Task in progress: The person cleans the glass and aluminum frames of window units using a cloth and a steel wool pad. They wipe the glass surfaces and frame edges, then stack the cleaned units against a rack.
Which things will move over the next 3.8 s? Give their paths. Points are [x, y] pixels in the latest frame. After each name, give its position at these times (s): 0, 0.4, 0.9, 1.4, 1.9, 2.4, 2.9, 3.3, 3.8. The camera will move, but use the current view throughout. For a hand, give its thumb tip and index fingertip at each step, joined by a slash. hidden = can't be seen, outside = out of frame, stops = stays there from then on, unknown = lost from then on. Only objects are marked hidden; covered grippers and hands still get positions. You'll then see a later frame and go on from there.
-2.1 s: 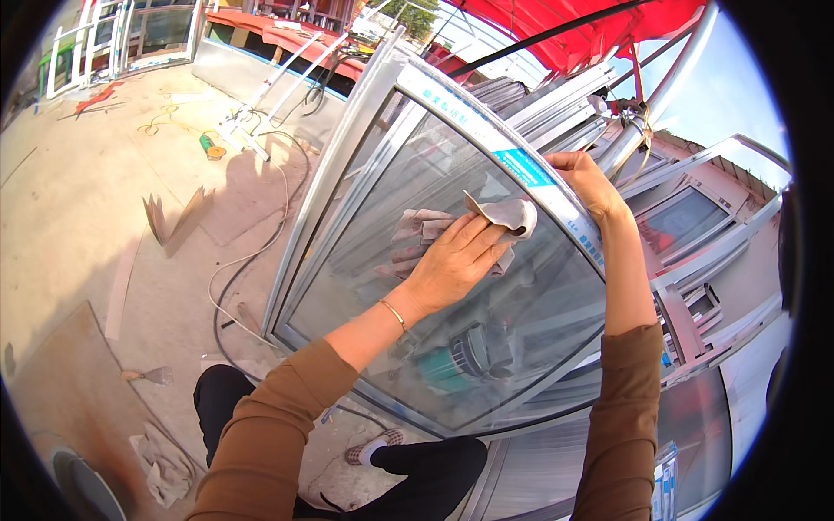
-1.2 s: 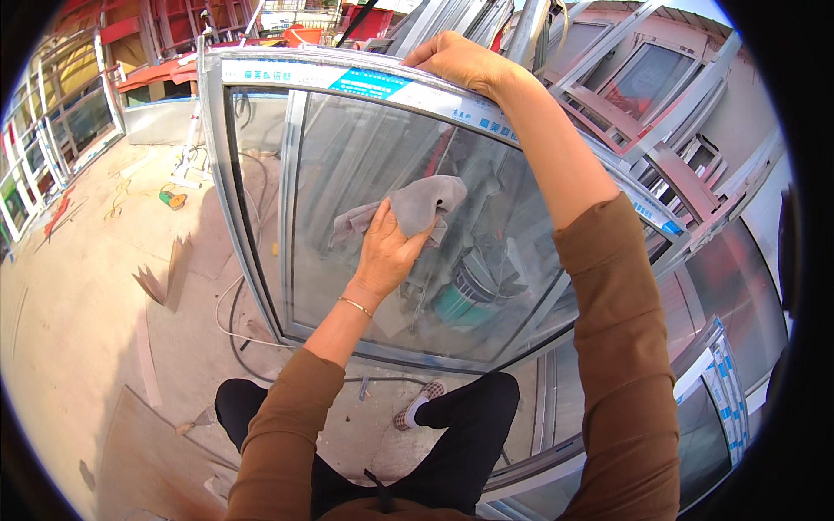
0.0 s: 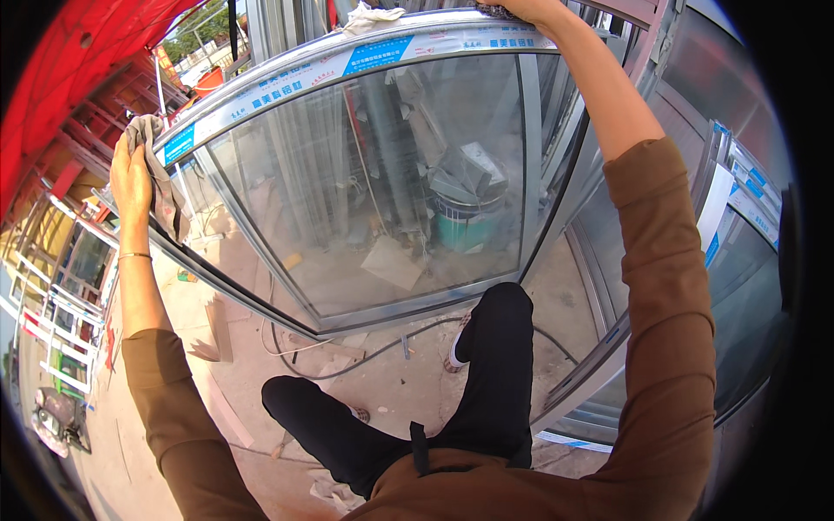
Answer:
aluminum-framed glass window unit: [378, 189] [389, 186] [404, 179] [402, 179] [410, 169] [407, 170] [430, 159] [429, 161] [345, 124]
gray cleaning cloth: [156, 169] [211, 139] [203, 135] [196, 140] [196, 140] [201, 136] [201, 144] [194, 150] [98, 194]
steel wool pad: [495, 10] [540, 33] [583, 63] [615, 89] [613, 91] [558, 163] [580, 162] [591, 174] [560, 97]
left hand: [135, 145]/[127, 130] [191, 102]/[187, 81] [185, 107]/[176, 88] [180, 106]/[177, 85] [179, 109]/[175, 89] [183, 111]/[182, 89] [179, 118]/[175, 100] [167, 140]/[166, 109] [82, 178]/[76, 161]
right hand: [476, 1]/[473, 3] outside/[458, 2] outside [616, 70]/[613, 69] [613, 83]/[617, 75] [553, 165]/[558, 150] [591, 145]/[576, 150] [602, 162]/[583, 169] [576, 101]/[561, 98]

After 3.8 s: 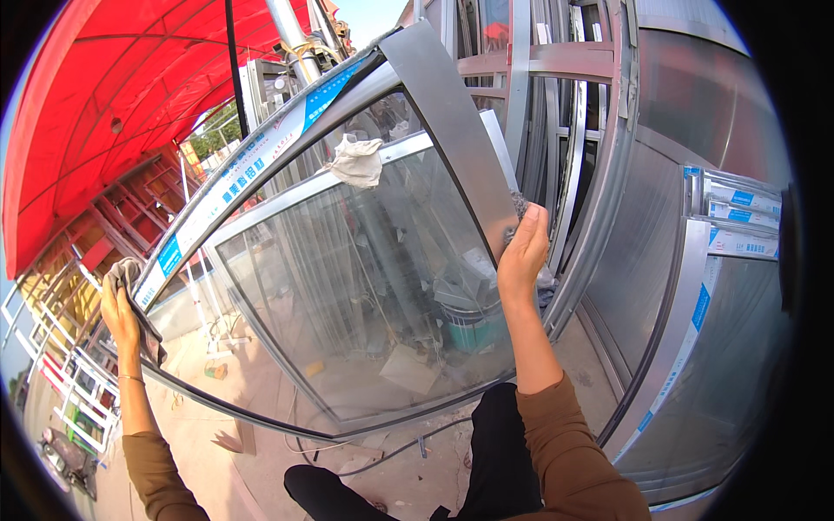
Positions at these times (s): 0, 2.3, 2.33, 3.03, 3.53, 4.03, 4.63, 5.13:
aluminum-framed glass window unit: [326, 274] hidden hidden [234, 378] [241, 364] [262, 370] [318, 330] [333, 336]
gray cleaning cloth: [133, 300] hidden hidden hidden [15, 365] hidden [121, 375] [167, 387]
steel wool pad: [519, 208] [385, 219] [416, 239] hidden hidden hidden hidden hidden
right hand: [532, 210]/[522, 207] [402, 217]/[383, 225] [435, 237]/[411, 241] [446, 327]/[433, 325] [470, 314]/[459, 305] [557, 286]/[545, 272] [624, 236]/[611, 223] [588, 221]/[576, 212]

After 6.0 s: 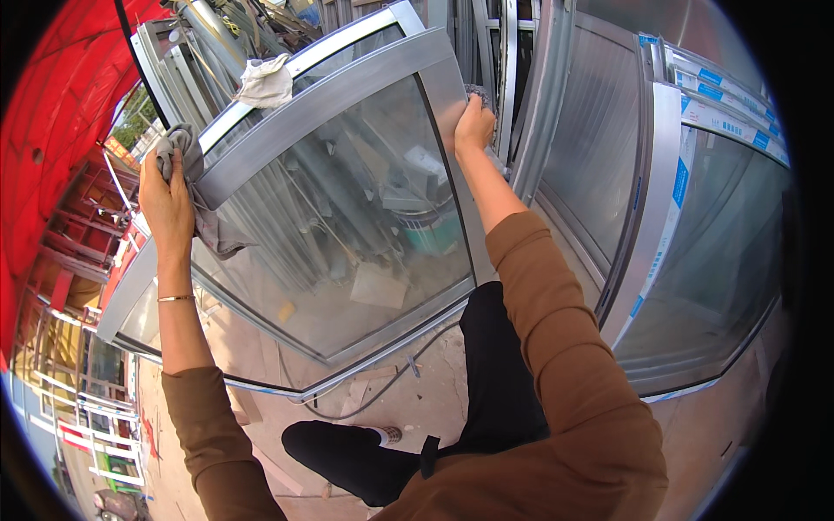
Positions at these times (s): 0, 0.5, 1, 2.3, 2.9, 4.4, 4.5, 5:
aluminum-framed glass window unit: [326, 234] [329, 226] [321, 227] [322, 230] [330, 221] [332, 221] [332, 219] [303, 242]
gray cleaning cloth: [195, 189] [211, 191] [221, 186] [223, 199] stops
steel wool pad: [477, 96] [460, 108] [380, 119] [385, 93] [281, 159] [407, 91] [406, 82] [298, 147]
left hand: [174, 155]/[170, 154] [205, 147]/[196, 148] [206, 142]/[199, 144] [206, 148]/[199, 146] [206, 148]/[197, 143] [203, 151]/[195, 144] [204, 150]/[197, 144] [207, 147]/[206, 141]
right hand: [474, 94]/[467, 108] [454, 120]/[465, 109] [370, 145]/[375, 127] [368, 109]/[370, 108] [305, 169]/[304, 167] [401, 102]/[402, 98] [399, 101]/[399, 96] [305, 163]/[302, 162]

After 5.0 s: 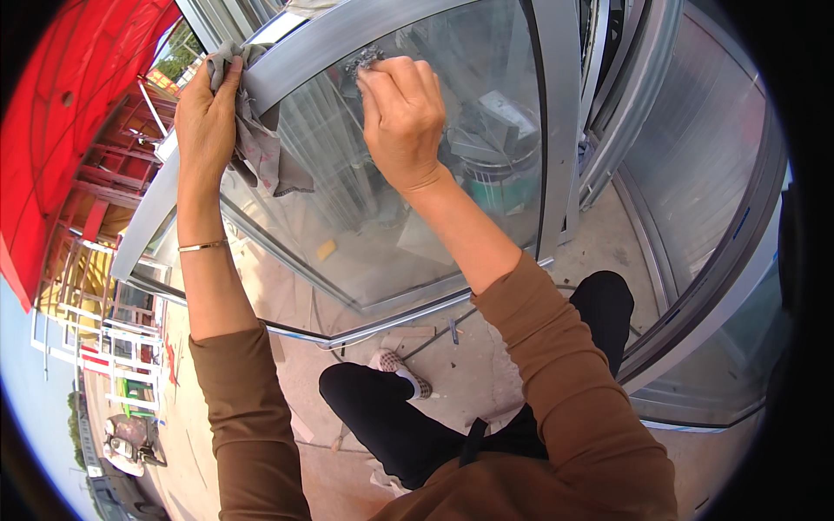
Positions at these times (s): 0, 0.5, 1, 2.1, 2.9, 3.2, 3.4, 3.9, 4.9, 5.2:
aluminum-framed glass window unit: [358, 189] [366, 183] [385, 178] [332, 206] [299, 241] [287, 243] [284, 251] [271, 257] [261, 274] [278, 261]
gray cleaning cloth: [254, 130] [249, 120] [258, 131] [280, 132] [292, 131] [286, 129] [286, 130] [288, 132] [211, 164] [185, 316]
steel wool pad: [365, 63] [270, 123] [419, 122] [371, 224] [525, 181] [408, 71] [313, 48] outside [205, 81] [187, 305]
left hand: [235, 60]/[235, 55] [239, 59]/[236, 64] [235, 60]/[230, 55] [257, 67]/[247, 52] [265, 58]/[251, 61] [256, 47]/[252, 60] [241, 40]/[249, 62] [221, 43]/[242, 62] [133, 125]/[146, 127] [179, 310]/[173, 316]
right hand: [372, 85]/[369, 83] [289, 143]/[290, 146] [429, 139]/[429, 134] [380, 227]/[370, 225] [518, 161]/[522, 160] [405, 66]/[408, 56] [308, 22]/[311, 8] outside [213, 29]/[236, 45] [220, 81]/[283, 60]

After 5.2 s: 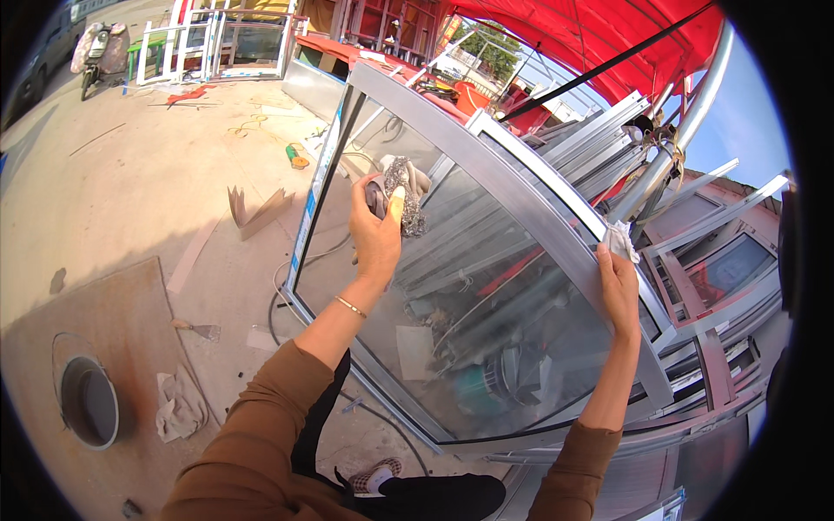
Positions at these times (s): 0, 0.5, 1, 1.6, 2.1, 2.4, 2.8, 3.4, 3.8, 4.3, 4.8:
aluminum-framed glass window unit: [456, 280] [434, 267] [431, 266] [432, 259] [452, 273] [470, 273] [467, 279] [482, 296] [484, 301] [492, 306] [493, 310]
gray cleaning cloth: [391, 193] [383, 156] [351, 143] [394, 146] [516, 291] [490, 262] [540, 277] [423, 195] [576, 324] [484, 248] [478, 281]
steel wool pad: [407, 198] [402, 149] [370, 118] [420, 141] [547, 308] [518, 282] [572, 299] [452, 184] [469, 219] [488, 261] [503, 299]
left hand: [402, 190]/[382, 175] [405, 163]/[400, 146] [385, 142]/[381, 128] [412, 151]/[411, 135] [528, 313]/[540, 298] [492, 285]/[507, 274] [548, 302]/[565, 290] [454, 198]/[446, 188] [586, 340]/[598, 333] [501, 263]/[511, 250] [476, 300]/[496, 294]
right hand: [600, 244]/[605, 277] [614, 251]/[614, 285] [612, 251]/[618, 283] [608, 244]/[615, 276] [601, 234]/[607, 267] [596, 230]/[598, 261] [594, 226]/[595, 254] [609, 247]/[603, 270] [609, 245]/[603, 269] [608, 244]/[602, 267] [611, 251]/[612, 252]

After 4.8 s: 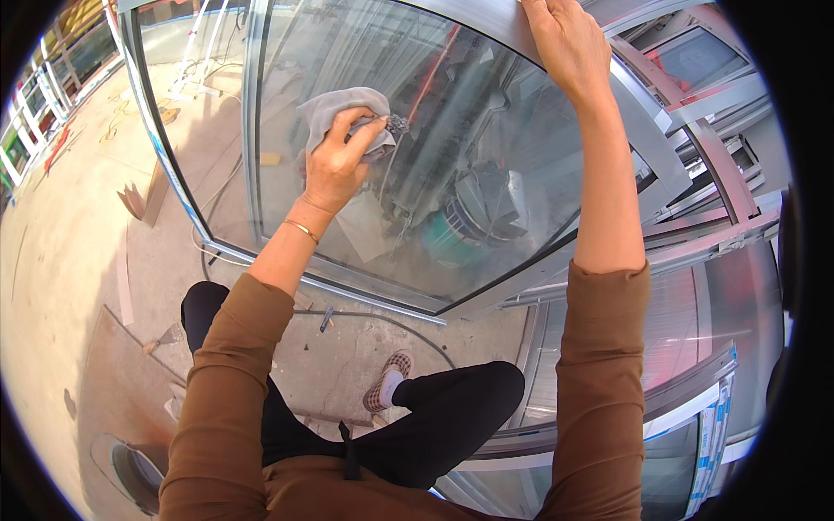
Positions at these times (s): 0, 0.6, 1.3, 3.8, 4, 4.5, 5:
aluminum-framed glass window unit: [378, 150] [360, 147] [350, 152] [370, 161] [376, 161] [377, 158] [389, 150]
gray cleaning cloth: [345, 120] [443, 213] [300, 129] [287, 238] [309, 228] [349, 268] [315, 222]
steel wool pad: [395, 126] [477, 227] [332, 111] [306, 241] [339, 229] [342, 247] [338, 226]
left hand: [359, 146]/[379, 125] [450, 228]/[469, 221] [327, 142]/[319, 126] [294, 229]/[283, 227] [318, 213]/[306, 224] [346, 244]/[331, 245] [330, 224]/[312, 216]
right hand: outside/[536, 2] outside/[527, 19] outside/[553, 13] outside/[535, 5] outside/[544, 3] outside/[541, 4] outside/[534, 6]

